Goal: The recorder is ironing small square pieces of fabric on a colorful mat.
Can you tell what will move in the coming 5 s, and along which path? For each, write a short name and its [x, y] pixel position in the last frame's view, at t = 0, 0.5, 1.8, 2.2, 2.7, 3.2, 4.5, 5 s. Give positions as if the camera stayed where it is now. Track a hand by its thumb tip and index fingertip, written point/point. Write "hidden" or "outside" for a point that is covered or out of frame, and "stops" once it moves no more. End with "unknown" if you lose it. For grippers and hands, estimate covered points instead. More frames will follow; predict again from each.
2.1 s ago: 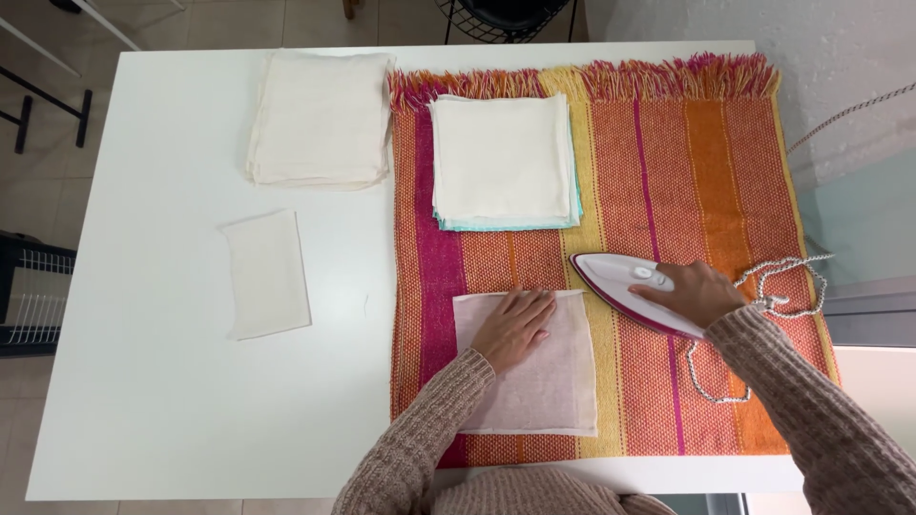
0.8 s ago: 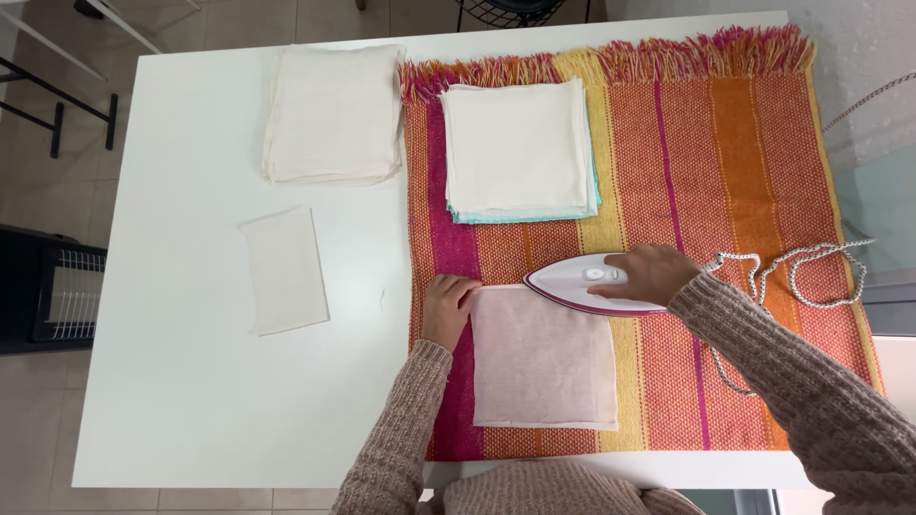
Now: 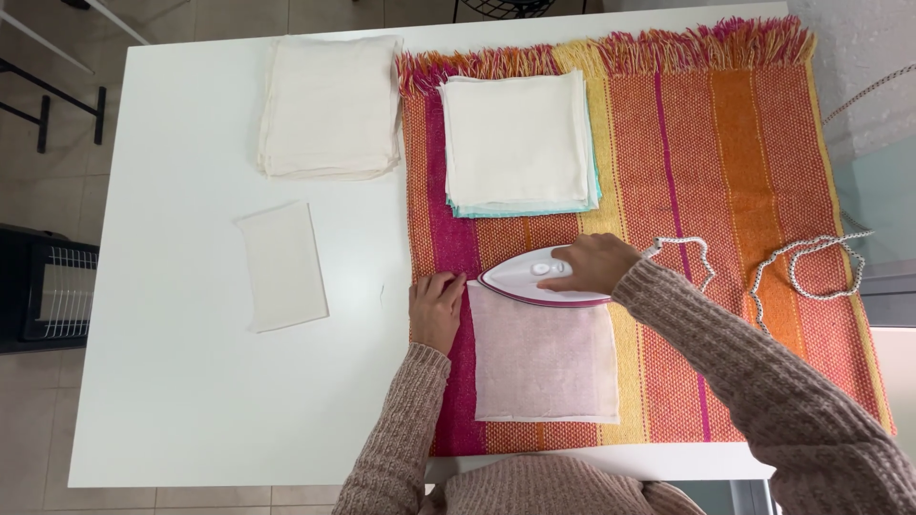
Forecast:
white and magenta iron: [552, 278] [535, 281] [573, 284] [549, 283] [531, 282] [611, 292] [710, 260] [710, 260]
white fabric square: [544, 352] [551, 356] [553, 354] [552, 354] [553, 351] [553, 351] [550, 365] [521, 198]
left hand: [459, 286]/[466, 274] [449, 298]/[450, 275] [474, 284]/[481, 281] [464, 288]/[475, 282] [444, 294]/[449, 277] [458, 297]/[472, 287] [584, 289]/[592, 283] [447, 134]/[445, 131]
right hand: [543, 286]/[560, 264] [519, 287]/[539, 268] [569, 292]/[585, 268] [539, 287]/[558, 269] [517, 286]/[539, 266] [600, 287]/[628, 279] [582, 418]/[597, 405] [611, 167]/[618, 154]

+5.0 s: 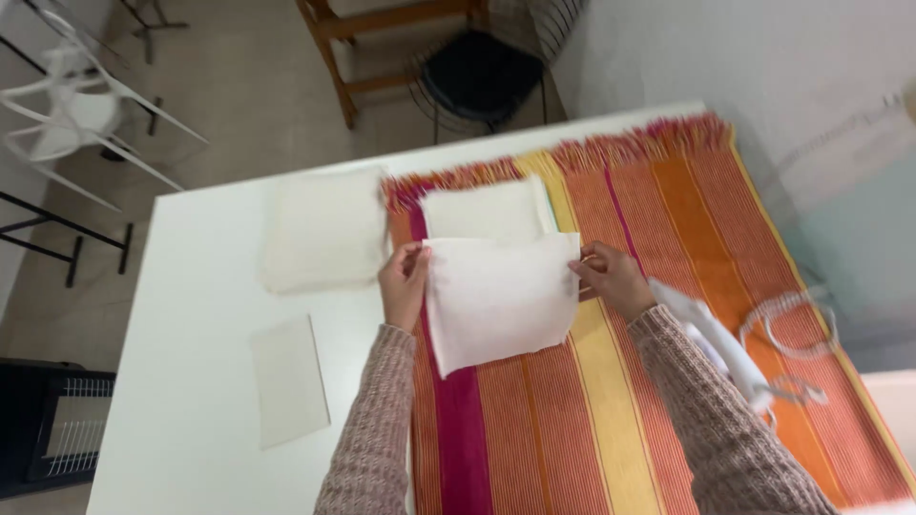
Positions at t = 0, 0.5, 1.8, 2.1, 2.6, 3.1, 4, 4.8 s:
white fabric square: [501, 298] [489, 231] stops
white fabric square: [323, 232] [323, 232] [314, 225] [317, 223] [395, 302] [473, 373] [557, 444] [555, 431]
left hand: [427, 251]/[426, 247] [398, 201]/[400, 195] [352, 244]/[354, 238] [333, 231]/[336, 227] [454, 301]/[452, 296] [378, 276]/[386, 280] [479, 444]/[470, 427] [478, 383]/[467, 380]
right hand: [577, 263]/[581, 251] [529, 190]/[543, 167] [568, 361]/[566, 356] [562, 355]/[568, 344] [466, 374]/[486, 303] [577, 347]/[575, 329] [675, 439]/[642, 424] [668, 307]/[697, 289]

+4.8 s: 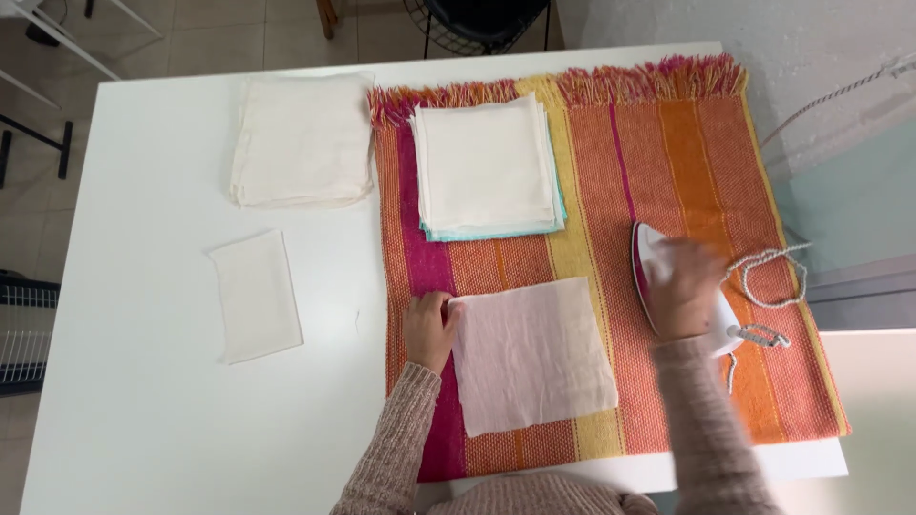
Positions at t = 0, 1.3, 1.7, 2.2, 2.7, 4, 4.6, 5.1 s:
white and magenta iron: [684, 293] [540, 341] [540, 347] [559, 371] [518, 398] [699, 373] stops
white fabric square: [531, 355] [523, 348] [527, 350] [527, 350] [527, 350] [531, 340] [518, 341] [510, 372]
left hand: [462, 308]/[451, 304] [447, 297]/[445, 293] [425, 293]/[425, 279] [401, 294]/[400, 279] [403, 299]/[403, 282] [505, 317]/[517, 305] [455, 404]/[472, 403] [434, 337]/[437, 321]
right hand: [651, 244]/[682, 228] [531, 324]/[550, 329] [531, 330]/[548, 336] [546, 377]/[557, 364] [501, 388]/[516, 383] [567, 362]/[588, 324] [604, 411]/[598, 399] [578, 334]/[574, 324]

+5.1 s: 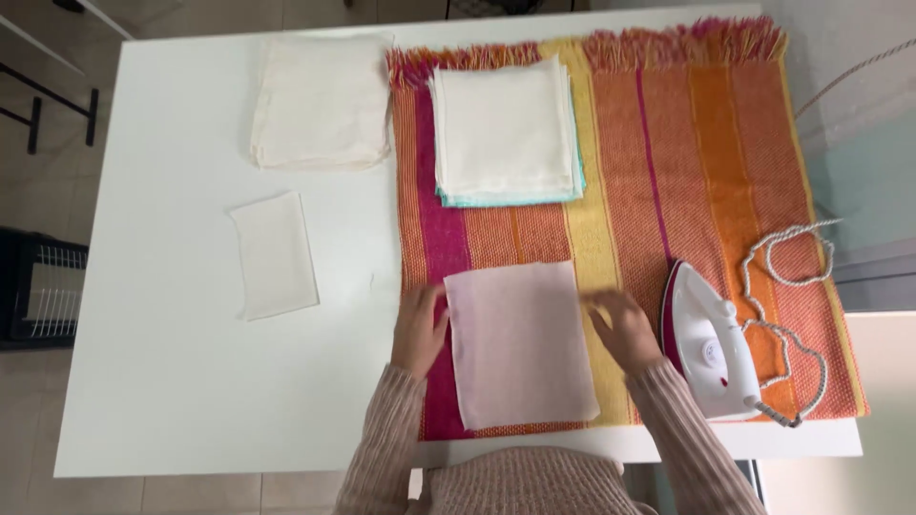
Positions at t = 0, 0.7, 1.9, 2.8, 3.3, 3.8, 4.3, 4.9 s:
white and magenta iron: [708, 345] [708, 345] [708, 345] [687, 341] [626, 281] [614, 267] [590, 257] [560, 256]
left hand: [444, 308]/[448, 293] [453, 290]/[453, 285] [560, 316]/[549, 275] [558, 310]/[544, 270] [537, 299]/[538, 263] [520, 270]/[521, 271] [500, 273]/[506, 269] [460, 275]/[464, 272]
right hand: [589, 308]/[585, 299] [558, 282]/[560, 274] [564, 277]/[557, 272] [689, 336]/[709, 346] [623, 286]/[634, 266] [614, 277]/[623, 256] [591, 268]/[601, 248] [559, 264]/[571, 246]

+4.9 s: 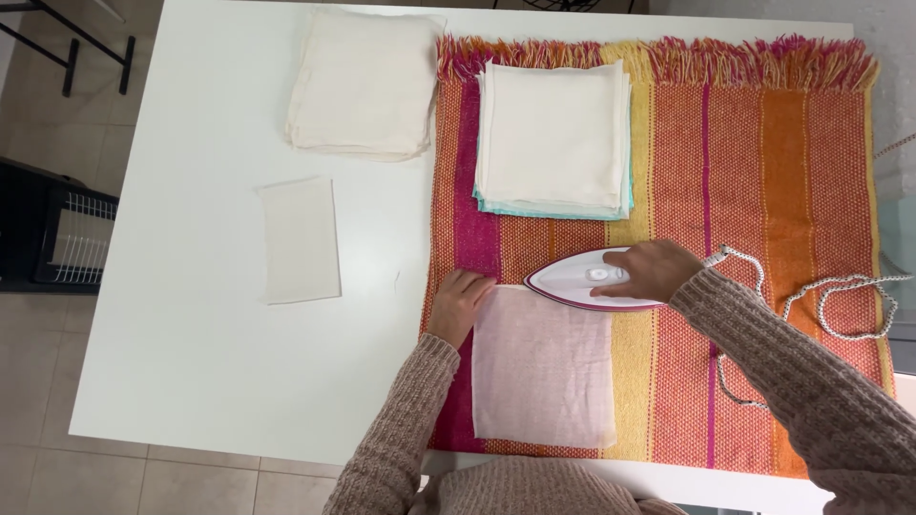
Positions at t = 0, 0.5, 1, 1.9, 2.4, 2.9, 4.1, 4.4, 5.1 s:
white and magenta iron: [600, 280] [568, 282] [536, 283] [556, 293] [647, 307] [565, 297] [712, 314] [726, 331] [726, 331]
white fabric square: [542, 366] [541, 366] [539, 369] [540, 371] [541, 366] [540, 368] [544, 369] [549, 375] [597, 342]
left hand: [490, 286]/[495, 283] [472, 288]/[478, 285] [438, 290]/[439, 273] [463, 308]/[474, 288] [464, 307]/[475, 291] [450, 300]/[457, 284] [525, 295]/[510, 288] [587, 313]/[588, 305] [516, 353]/[513, 334]
right hand: [598, 289]/[611, 268] [566, 292]/[583, 271] [527, 295]/[548, 273] [546, 297]/[568, 278] [635, 304]/[656, 282] [553, 303]/[570, 278] [684, 306]/[717, 291] [610, 375]/[639, 344] [618, 245]/[623, 225]

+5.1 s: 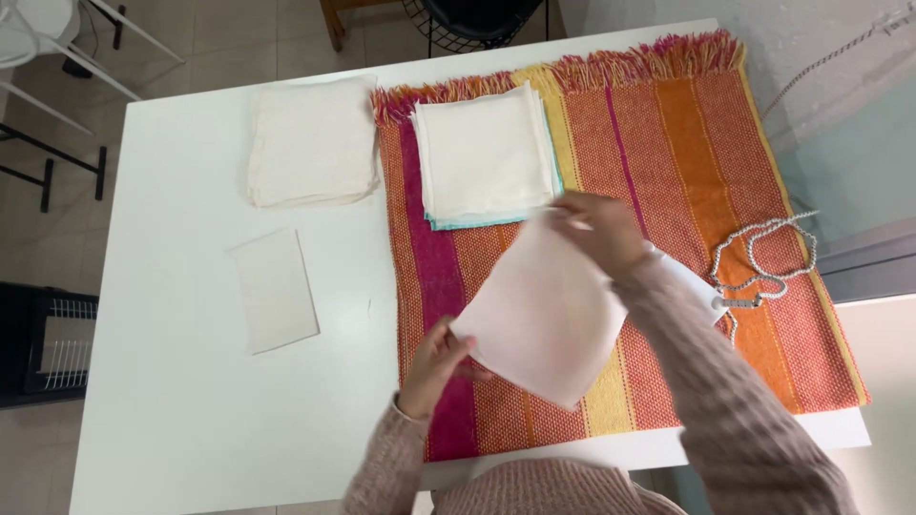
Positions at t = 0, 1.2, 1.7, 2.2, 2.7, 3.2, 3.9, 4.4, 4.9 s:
white and magenta iron: [684, 286] [684, 286] [684, 286] [684, 286] [684, 286] [684, 286] [684, 286] [644, 276] [637, 280]
white fabric square: [544, 315] [513, 332] [517, 359] [518, 356] [517, 355] [517, 360] [515, 354] stops
left hand: [476, 340]/[474, 326] [467, 408]/[463, 418] [453, 369]/[451, 375] [461, 300]/[456, 284] [454, 296]/[453, 290] [446, 301]/[452, 294] [563, 322]/[560, 283] stops
right hand: [547, 227]/[548, 209] [589, 392]/[589, 394] [589, 339]/[583, 333] [553, 291]/[558, 278] [558, 279]/[561, 272] [564, 277]/[564, 281] [566, 278]/[561, 276] [628, 252]/[651, 242] [629, 292]/[643, 272]

